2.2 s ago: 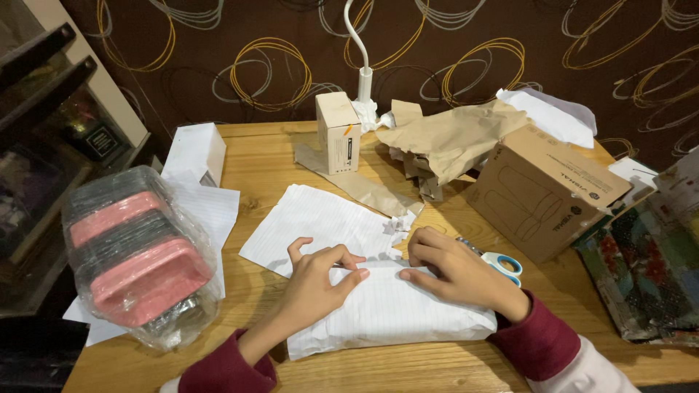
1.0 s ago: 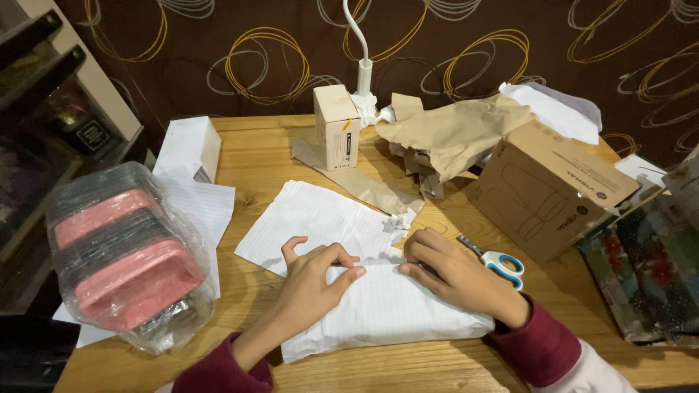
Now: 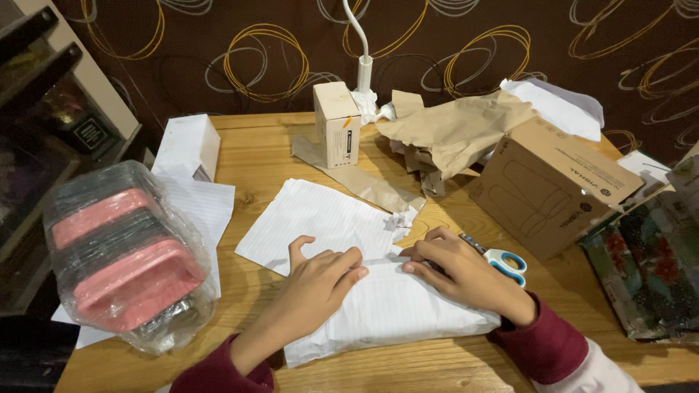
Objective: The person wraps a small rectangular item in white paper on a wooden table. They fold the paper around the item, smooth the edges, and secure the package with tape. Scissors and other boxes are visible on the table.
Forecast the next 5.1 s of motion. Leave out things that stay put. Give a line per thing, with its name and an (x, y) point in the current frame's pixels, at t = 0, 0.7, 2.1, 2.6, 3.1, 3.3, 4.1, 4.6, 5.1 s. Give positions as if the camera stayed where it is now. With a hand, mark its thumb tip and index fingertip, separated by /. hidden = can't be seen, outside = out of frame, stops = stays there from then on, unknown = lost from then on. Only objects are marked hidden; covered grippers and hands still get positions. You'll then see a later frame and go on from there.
left hand: (363, 269)/(354, 273) (363, 269)/(354, 272) (363, 268)/(355, 271) (362, 270)/(354, 272) (361, 267)/(353, 272) (362, 267)/(354, 271) (365, 277)/(362, 262) (425, 343)/(383, 273) (414, 317)/(387, 254)

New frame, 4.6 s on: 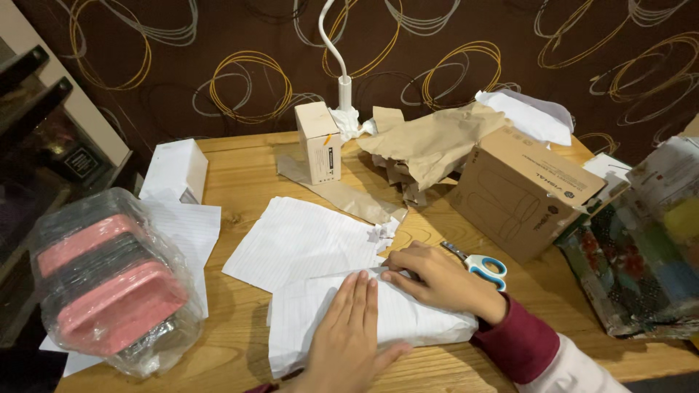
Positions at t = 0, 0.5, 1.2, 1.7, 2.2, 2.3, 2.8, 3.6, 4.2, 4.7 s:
left hand: (409, 351)/(366, 285) (396, 326)/(369, 265) (390, 304)/(371, 257) stops
right hand: (387, 279)/(394, 274) (389, 277)/(398, 274) (388, 274)/(394, 270) (388, 274)/(396, 271) (389, 274)/(397, 271) (389, 276)/(399, 271) (395, 273)/(407, 272) (403, 270)/(427, 272) (427, 273)/(441, 265) (420, 262)/(427, 250)

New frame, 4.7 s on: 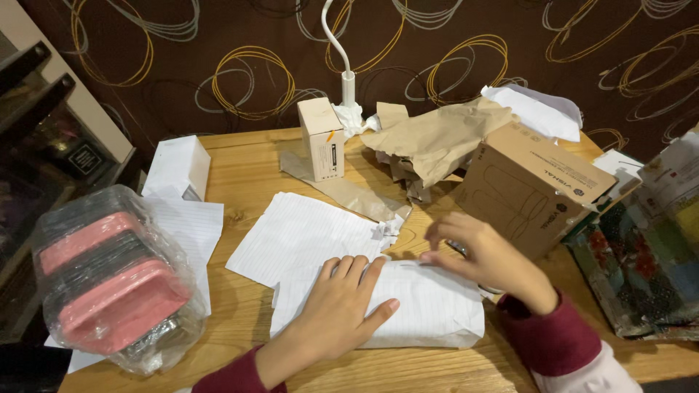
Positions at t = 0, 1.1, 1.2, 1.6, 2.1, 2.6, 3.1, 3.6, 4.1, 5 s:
package wrapped in white lined paper: (378, 306) (377, 308) (377, 308) (376, 309) (377, 308) (381, 304) (374, 305) (376, 310) (367, 316) (356, 318)
left hand: (392, 304)/(379, 258) (395, 308)/(377, 261) (395, 308)/(377, 261) (396, 308)/(378, 260) (393, 305)/(375, 258) (384, 295)/(376, 263) (286, 294)/(278, 273) (281, 291)/(263, 276) (270, 321)/(264, 296) (377, 353)/(338, 296)
right hand: (424, 261)/(431, 250) (398, 278)/(410, 270) (399, 277)/(412, 270) (398, 277)/(410, 271) (396, 277)/(406, 269) (385, 325)/(386, 268) (383, 318)/(384, 269) (366, 313)/(381, 284) (366, 315)/(373, 285) (352, 313)/(358, 284)

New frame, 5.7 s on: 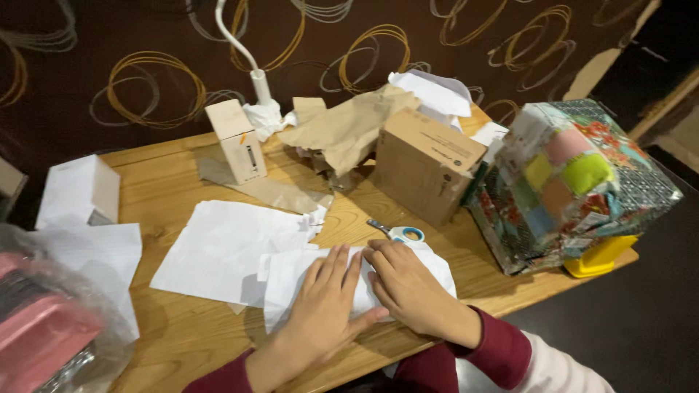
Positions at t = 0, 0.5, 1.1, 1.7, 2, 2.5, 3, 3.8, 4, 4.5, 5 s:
left hand: (385, 313)/(354, 253) (393, 301)/(360, 254) (387, 298)/(358, 254) (348, 270)/(350, 261) (349, 272)/(339, 243) (349, 271)/(346, 251) (348, 270)/(351, 255) stops
right hand: (373, 281)/(366, 256) (482, 209)/(484, 195) (448, 161)/(455, 154) (372, 246)/(368, 244) (370, 250)/(364, 249) (367, 250)/(364, 249) (364, 249)/(363, 248) (380, 249)/(362, 243) (378, 255)/(363, 250) (371, 259)/(360, 250) (367, 260)/(363, 251)

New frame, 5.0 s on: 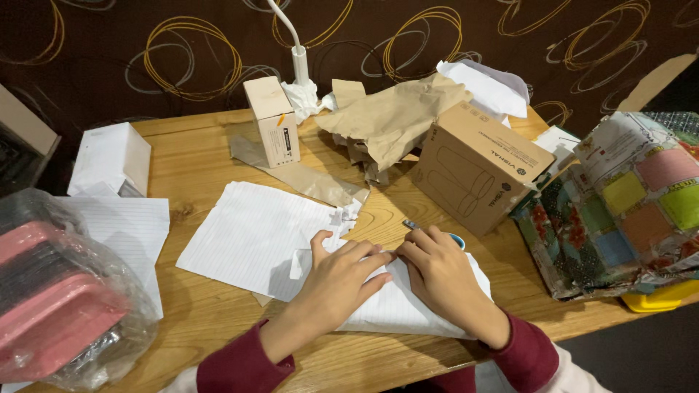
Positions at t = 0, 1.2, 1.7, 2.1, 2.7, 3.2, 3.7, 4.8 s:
package wrapped in white lined paper: (393, 293) (393, 293) (394, 294) (395, 294) (374, 302) (371, 305) (365, 304) (348, 315)
left hand: (389, 278)/(389, 258) (388, 275)/(391, 256) (390, 276)/(392, 257) (390, 275)/(390, 257) (342, 307)/(340, 270) (307, 329)/(307, 293) (299, 296)/(291, 294) (342, 296)/(322, 277)
right hand: (405, 263)/(402, 253) (411, 264)/(406, 257) (406, 266)/(406, 260) (406, 260)/(409, 257) (369, 297)/(365, 267) (398, 356)/(349, 258) (397, 324)/(368, 243) (356, 285)/(363, 269)

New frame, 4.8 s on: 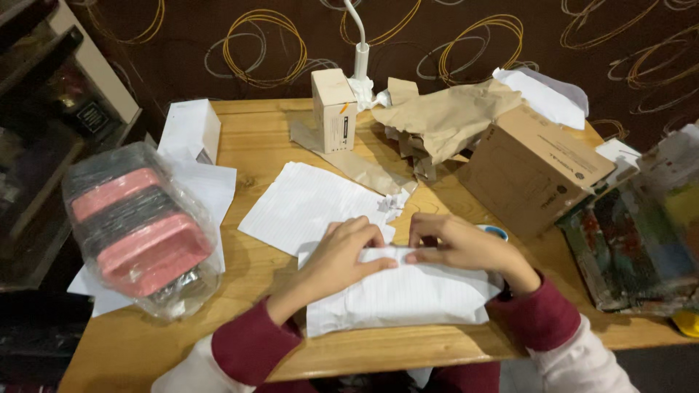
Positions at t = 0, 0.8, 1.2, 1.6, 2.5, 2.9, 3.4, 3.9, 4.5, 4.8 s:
package wrapped in white lined paper: (399, 288) (399, 277) stops
left hand: (396, 269)/(377, 251) (382, 261)/(389, 260) (382, 262)/(389, 261) (380, 260)/(388, 259) (394, 254)/(383, 248) (391, 250)/(378, 248) (390, 248)/(379, 248) (389, 247)/(377, 246) (389, 248)/(374, 248) (391, 246)/(385, 238)
right hand: (409, 262)/(416, 249) (431, 270)/(418, 258) (414, 259)/(408, 244) (415, 255)/(409, 246) (414, 251)/(408, 241) (412, 246)/(406, 237) (413, 246)/(405, 238) (413, 249)/(410, 240) stops

